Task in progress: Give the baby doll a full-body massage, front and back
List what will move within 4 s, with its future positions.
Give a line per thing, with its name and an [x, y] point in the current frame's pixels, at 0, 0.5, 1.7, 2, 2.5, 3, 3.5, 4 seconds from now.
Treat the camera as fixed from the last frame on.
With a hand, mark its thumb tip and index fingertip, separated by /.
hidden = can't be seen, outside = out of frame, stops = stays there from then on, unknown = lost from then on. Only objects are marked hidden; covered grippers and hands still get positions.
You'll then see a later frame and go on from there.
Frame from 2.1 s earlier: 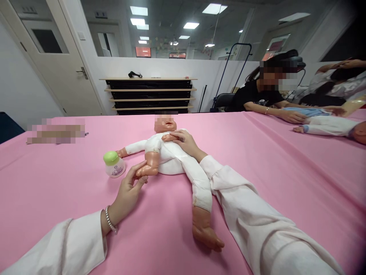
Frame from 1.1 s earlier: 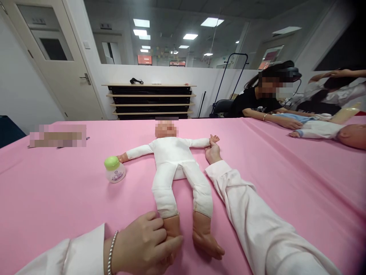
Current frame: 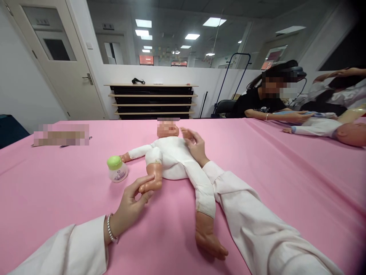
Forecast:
left hand: [151, 190]/[152, 177] [168, 252]/[179, 238] [169, 250]/[179, 238] [169, 251]/[179, 239] [169, 251]/[179, 240] [169, 250]/[179, 239] [159, 189]/[161, 173] [165, 171]/[165, 159]
right hand: [186, 139]/[188, 132] [217, 140]/[218, 138] [216, 141]/[217, 137] [215, 141]/[216, 137] [215, 141]/[216, 137] [218, 139]/[217, 136] [177, 141]/[173, 134] [174, 144]/[170, 141]

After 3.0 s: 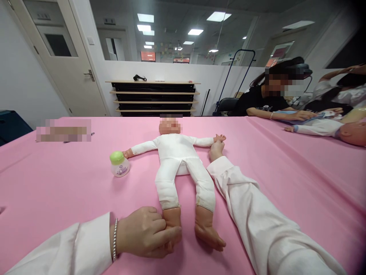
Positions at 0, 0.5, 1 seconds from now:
left hand: [170, 241]/[180, 230] [161, 183]/[163, 168] [167, 166]/[167, 155]
right hand: [219, 136]/[219, 133] [178, 137]/[175, 130] [175, 140]/[171, 137]

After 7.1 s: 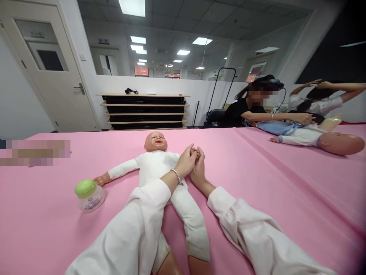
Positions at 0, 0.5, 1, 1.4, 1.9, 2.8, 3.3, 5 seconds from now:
left hand: [195, 151]/[193, 144] [197, 155]/[198, 152] [194, 156]/[197, 151] [193, 158]/[198, 152] stops
right hand: [190, 158]/[197, 147] [198, 157]/[193, 156] [196, 157]/[192, 157] [195, 160]/[192, 154] [195, 157]/[191, 157] [196, 158]/[191, 158] [196, 158]/[191, 156] [181, 138]/[180, 134]

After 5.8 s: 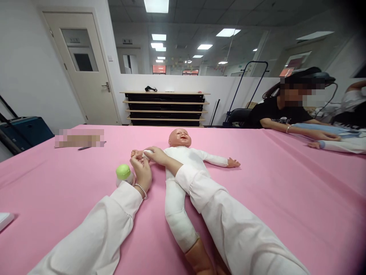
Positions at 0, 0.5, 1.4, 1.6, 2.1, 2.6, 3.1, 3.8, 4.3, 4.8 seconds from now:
baby doll with white cloth body: [187, 165] [187, 166] [187, 165] [186, 166] [186, 167] [186, 168] [187, 170] [190, 171] stops
right hand: [144, 153]/[143, 156] [143, 156]/[143, 149] [144, 148]/[142, 148] [144, 150]/[142, 150] [145, 147]/[144, 152] [158, 196]/[146, 186] outside outside [198, 243]/[193, 243] [193, 265]/[176, 232]

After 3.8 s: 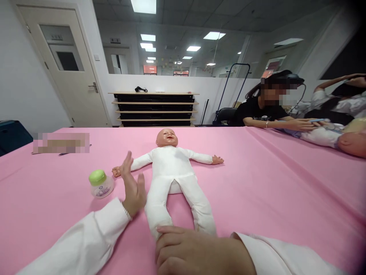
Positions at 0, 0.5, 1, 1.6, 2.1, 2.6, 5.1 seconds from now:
left hand: [139, 172]/[130, 156] [179, 246]/[180, 222] [163, 237]/[174, 216] [163, 229]/[171, 209] [165, 233]/[174, 214] [172, 241]/[180, 219] [228, 249]/[243, 227]
right hand: outside [171, 237]/[169, 238] [167, 259]/[154, 230] [168, 244]/[154, 220] [168, 263]/[155, 231] [184, 234]/[160, 240] [216, 255]/[225, 230]

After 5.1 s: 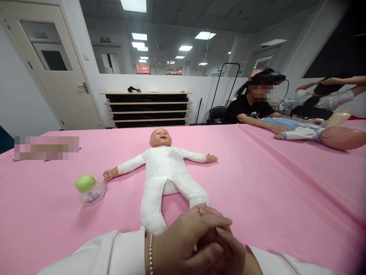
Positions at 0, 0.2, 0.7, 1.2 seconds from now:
left hand: [221, 250]/[235, 226] [217, 247]/[232, 217] [219, 249]/[240, 236] [223, 255]/[243, 232]
right hand: [211, 256]/[218, 229] [211, 243]/[218, 221] [213, 256]/[216, 232] [234, 256]/[216, 233]

